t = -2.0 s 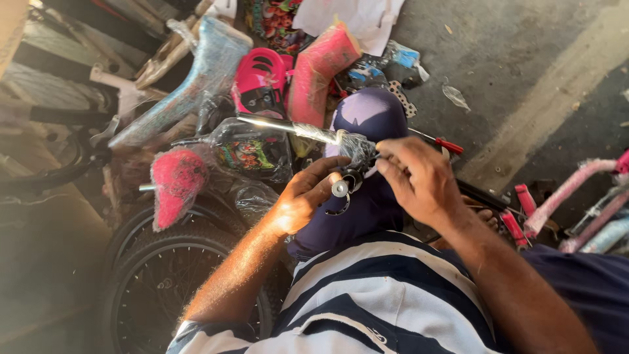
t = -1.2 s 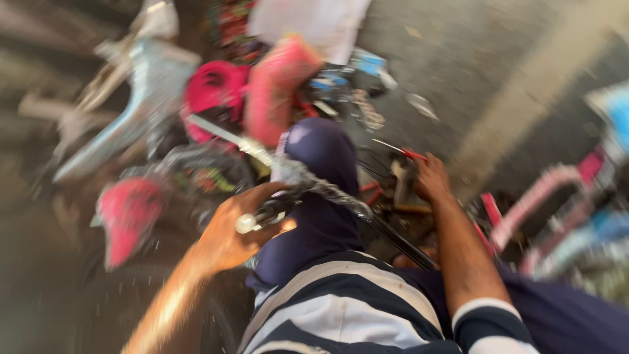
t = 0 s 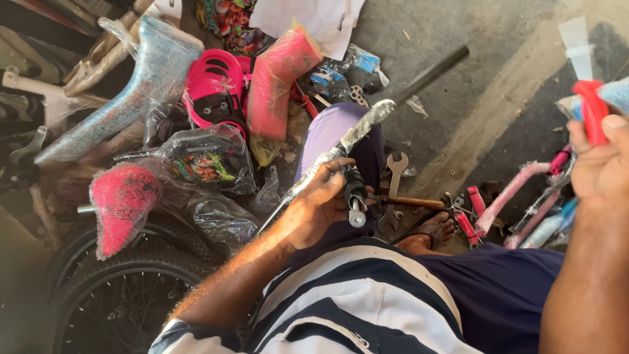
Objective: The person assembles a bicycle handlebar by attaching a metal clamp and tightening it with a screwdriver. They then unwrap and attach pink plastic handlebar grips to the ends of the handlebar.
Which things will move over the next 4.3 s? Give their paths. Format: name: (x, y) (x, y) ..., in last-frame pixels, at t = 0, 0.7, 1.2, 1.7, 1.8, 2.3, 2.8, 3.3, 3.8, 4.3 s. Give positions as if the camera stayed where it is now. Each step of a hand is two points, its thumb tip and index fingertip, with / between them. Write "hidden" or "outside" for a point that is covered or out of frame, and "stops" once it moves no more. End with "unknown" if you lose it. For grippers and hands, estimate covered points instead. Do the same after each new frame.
red-handled screwdriver: (588, 90) (395, 217) (398, 198) (405, 196) (404, 201) (378, 165) (363, 163) (362, 165) (363, 175) (359, 182)
left hand: (339, 180)/(351, 160) (350, 186)/(353, 166) (346, 199)/(358, 162) (349, 183)/(356, 167) (344, 180)/(351, 163) (340, 180)/(347, 163) (349, 192)/(356, 172) (341, 209)/(346, 173) (331, 187)/(330, 171) (331, 189)/(336, 172)
right hand: (601, 122)/(608, 125) (412, 243)/(405, 217) (416, 224)/(412, 202) (409, 221)/(406, 195) (421, 229)/(421, 199) (367, 190)/(362, 177) (353, 183)/(367, 169) (356, 191)/(351, 171) (352, 204)/(350, 182) (351, 207)/(350, 186)

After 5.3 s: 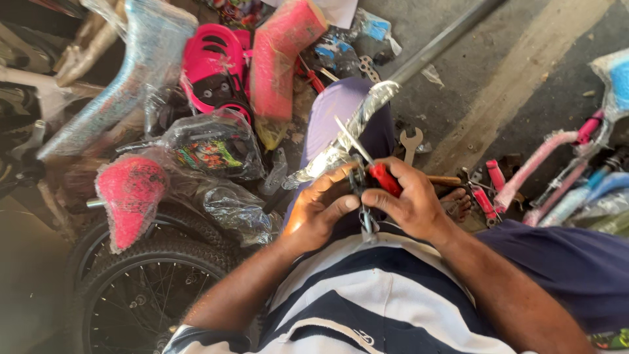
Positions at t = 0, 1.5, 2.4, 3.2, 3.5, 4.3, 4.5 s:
bicycle handlebar with stem and clamp: (336, 152) (347, 122) (337, 131) (339, 140) (347, 132) (433, 144) (498, 164)
red-handled screwdriver: (371, 165) (393, 122) (359, 143) (355, 157) (361, 147) (518, 149) (592, 166)
left hand: (357, 201)/(358, 165) (307, 143)/(332, 140) (336, 174)/(312, 118) (341, 187)/(320, 129) (347, 168)/(328, 124) (406, 149)/(417, 115) (476, 140)/(484, 130)
right hand: (364, 195)/(369, 174) (381, 133)/(394, 120) (341, 179)/(360, 140) (343, 186)/(357, 151) (350, 168)/(362, 147) (492, 146)/(482, 115) (564, 149)/(543, 120)

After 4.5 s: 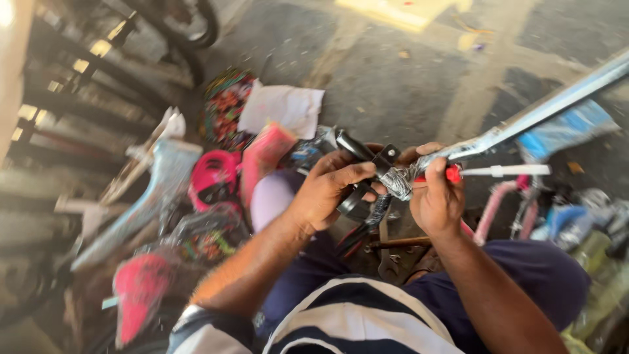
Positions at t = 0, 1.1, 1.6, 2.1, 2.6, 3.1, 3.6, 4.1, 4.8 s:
bicycle handlebar with stem and clamp: (398, 182) (432, 176) (407, 175) (362, 207) (338, 208) (349, 213) (355, 217) (350, 217) (346, 216)
red-handled screwdriver: (459, 173) (480, 169) (415, 204) (372, 240) (429, 181) (410, 182) (373, 194) (453, 176) (455, 176)
left hand: (368, 165)/(382, 162) (402, 177)/(410, 143) (395, 188)/(373, 140) (376, 177)/(372, 151) (324, 186)/(336, 161) (325, 173)/(357, 169) (321, 165)/(358, 173) (310, 165)/(353, 173) (314, 176)/(344, 164)
right hand: (435, 165)/(422, 151) (465, 155)/(451, 150) (405, 173)/(415, 163) (363, 213)/(360, 197) (433, 202)/(423, 179) (414, 201)/(415, 178) (389, 224)/(389, 220) (385, 218)/(383, 205) (457, 200)/(468, 167)

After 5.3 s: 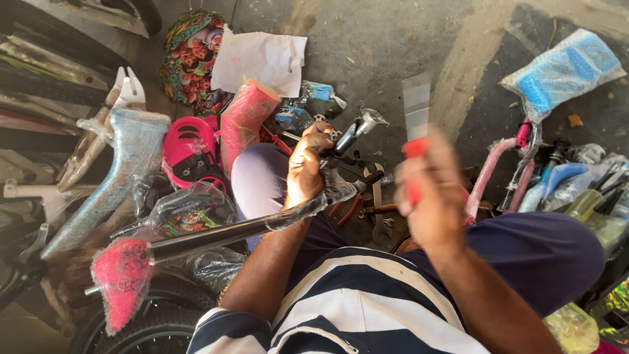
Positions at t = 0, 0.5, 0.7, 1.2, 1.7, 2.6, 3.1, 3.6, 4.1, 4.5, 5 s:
bicycle handlebar with stem and clamp: (336, 190) (335, 185) (336, 178) (343, 188) (345, 188) (421, 145) (415, 167) (362, 96) stops
red-handled screwdriver: (416, 144) (375, 161) (411, 161) (367, 175) (367, 193) (459, 119) (438, 126) (416, 156) (378, 158) (379, 158) (378, 165)
left hand: (309, 152)/(332, 144) (307, 145)/(325, 136) (315, 142)/(320, 129) (328, 143)/(342, 141) (341, 148)/(353, 155) (356, 142)/(351, 122) (375, 185)/(386, 162) (364, 125)/(346, 110) (360, 119)/(339, 109) (362, 117)/(341, 108) (356, 123)/(343, 108)
right hand: (411, 169)/(415, 135) (376, 178)/(368, 157) (398, 173)/(401, 156) (361, 170)/(360, 148) (364, 180)/(364, 159) (435, 120)/(433, 123) (416, 135)/(405, 132) (412, 167)/(417, 139) (379, 173)/(381, 152) (378, 167)/(383, 148) (385, 168)/(370, 163)

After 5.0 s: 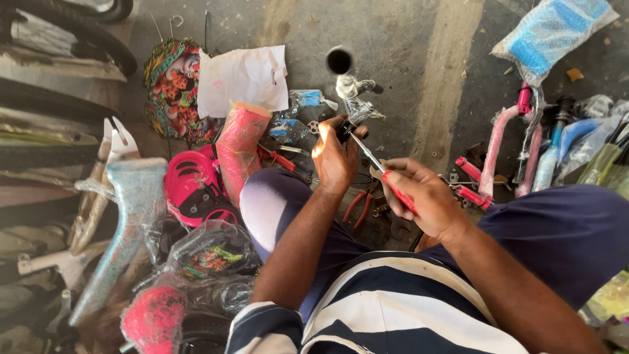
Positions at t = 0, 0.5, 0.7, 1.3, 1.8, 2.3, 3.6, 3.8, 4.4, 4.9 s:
right hand: (391, 175)/(375, 171) (394, 175)/(394, 164) (390, 184)/(385, 174) (397, 181)/(388, 179) (394, 188)/(398, 176) (396, 184)/(390, 181) (390, 186)/(393, 170) (389, 190)/(386, 176) (389, 184)/(386, 176) (390, 193)/(393, 174)

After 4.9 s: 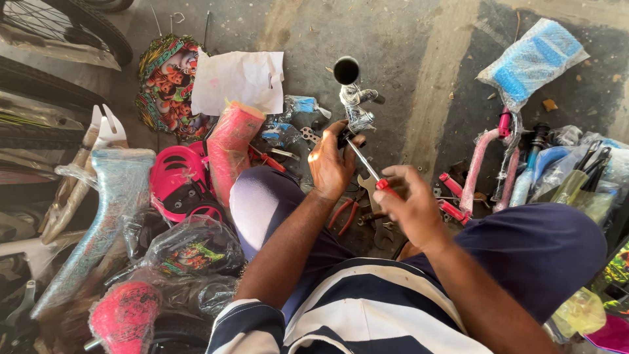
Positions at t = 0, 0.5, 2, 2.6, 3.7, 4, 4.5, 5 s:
bicycle handlebar with stem and clamp: (357, 108) (358, 109) (371, 164) (384, 173) stops
bent pink pad in plastic wrap: (230, 143) (230, 143) (230, 143) (230, 143) (230, 143) (230, 143) (233, 138) (197, 113)
pink and black plastic seat back: (183, 182) (183, 182) (183, 182) (183, 182) (183, 182) (183, 182) (183, 182) (137, 110)
left hand: (360, 136)/(343, 122) (361, 137)/(345, 123) (376, 150)/(375, 153) (341, 105)/(339, 98) (303, 217)/(302, 215) (297, 205)/(296, 203) (236, 148)/(201, 142) (184, 101)/(144, 97)
right hand: (381, 193)/(383, 177) (386, 187)/(386, 173) (382, 225)/(378, 213) (377, 227)/(373, 213) (374, 224)/(371, 213) (374, 224)/(374, 221) (377, 226)/(371, 219) (371, 227)/(371, 227)

